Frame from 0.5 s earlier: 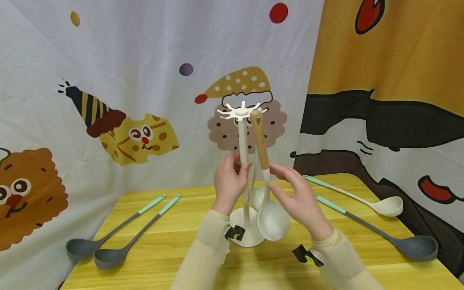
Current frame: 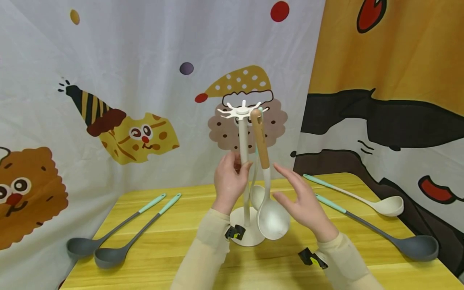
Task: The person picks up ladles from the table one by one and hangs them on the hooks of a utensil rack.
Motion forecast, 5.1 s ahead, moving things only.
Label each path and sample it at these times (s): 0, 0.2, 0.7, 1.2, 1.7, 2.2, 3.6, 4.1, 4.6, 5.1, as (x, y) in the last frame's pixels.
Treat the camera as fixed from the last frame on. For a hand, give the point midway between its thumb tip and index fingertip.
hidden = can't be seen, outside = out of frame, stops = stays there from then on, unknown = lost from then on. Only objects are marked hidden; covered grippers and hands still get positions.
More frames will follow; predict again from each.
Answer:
right hand: (276, 180) (278, 181) (284, 187) (292, 193) (298, 195) (309, 196) (323, 195) (327, 193) (330, 194) (334, 198)

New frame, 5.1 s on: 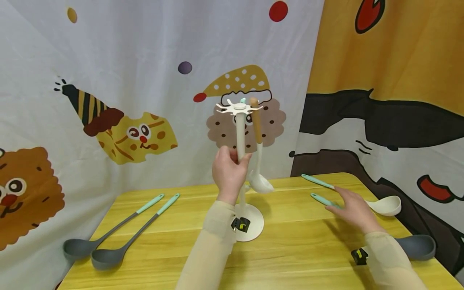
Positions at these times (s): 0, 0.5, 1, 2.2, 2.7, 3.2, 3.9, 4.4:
gray ladle with mint handle: (374, 230) (374, 230) (374, 230) (374, 229) (374, 229) (371, 228) (355, 217) (345, 210)
right hand: (333, 198) (339, 203) (344, 206) (348, 217) (350, 218) (347, 216) (334, 207) (329, 198)

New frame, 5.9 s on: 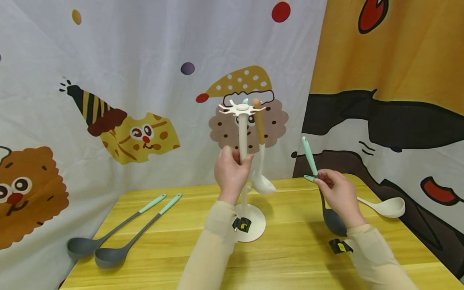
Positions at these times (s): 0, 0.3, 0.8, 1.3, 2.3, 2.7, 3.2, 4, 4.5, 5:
gray ladle with mint handle: (320, 188) (317, 186) (310, 184) (304, 178) (284, 167) (278, 164) (274, 161) (267, 163) (265, 164) (259, 165)
right hand: (319, 179) (315, 177) (310, 175) (305, 170) (284, 161) (278, 157) (273, 154) (266, 156) stops

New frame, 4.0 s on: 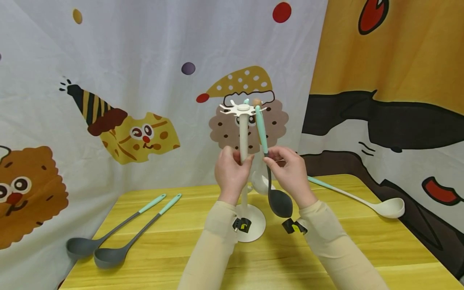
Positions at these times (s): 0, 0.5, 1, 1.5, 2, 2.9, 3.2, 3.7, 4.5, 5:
right hand: (267, 156) (266, 158) (268, 158) (269, 163) (272, 169) (277, 180) (280, 183) (289, 189) (310, 190) (325, 192)

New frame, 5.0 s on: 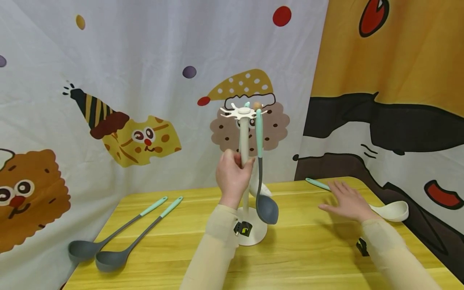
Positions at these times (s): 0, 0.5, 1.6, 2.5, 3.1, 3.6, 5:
white ladle with mint handle: (360, 201) (360, 201) (360, 201) hidden (359, 204) (357, 198) (331, 175)
right hand: (327, 195) (339, 192) (355, 201) unknown

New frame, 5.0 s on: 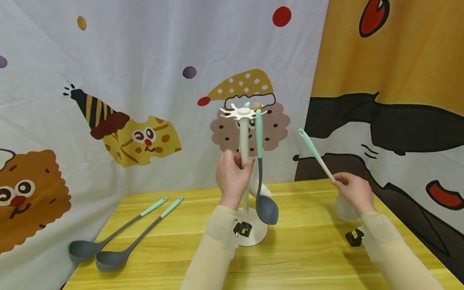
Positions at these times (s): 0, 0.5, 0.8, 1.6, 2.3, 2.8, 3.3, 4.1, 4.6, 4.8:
white ladle with mint handle: (331, 176) (324, 172) (321, 172) (310, 169) (298, 167) (289, 169) (281, 173) (269, 180) (264, 182) (263, 182)
right hand: (335, 180) (329, 176) (326, 177) (313, 178) (300, 179) (291, 181) (283, 186) (270, 195) (264, 197) (264, 196)

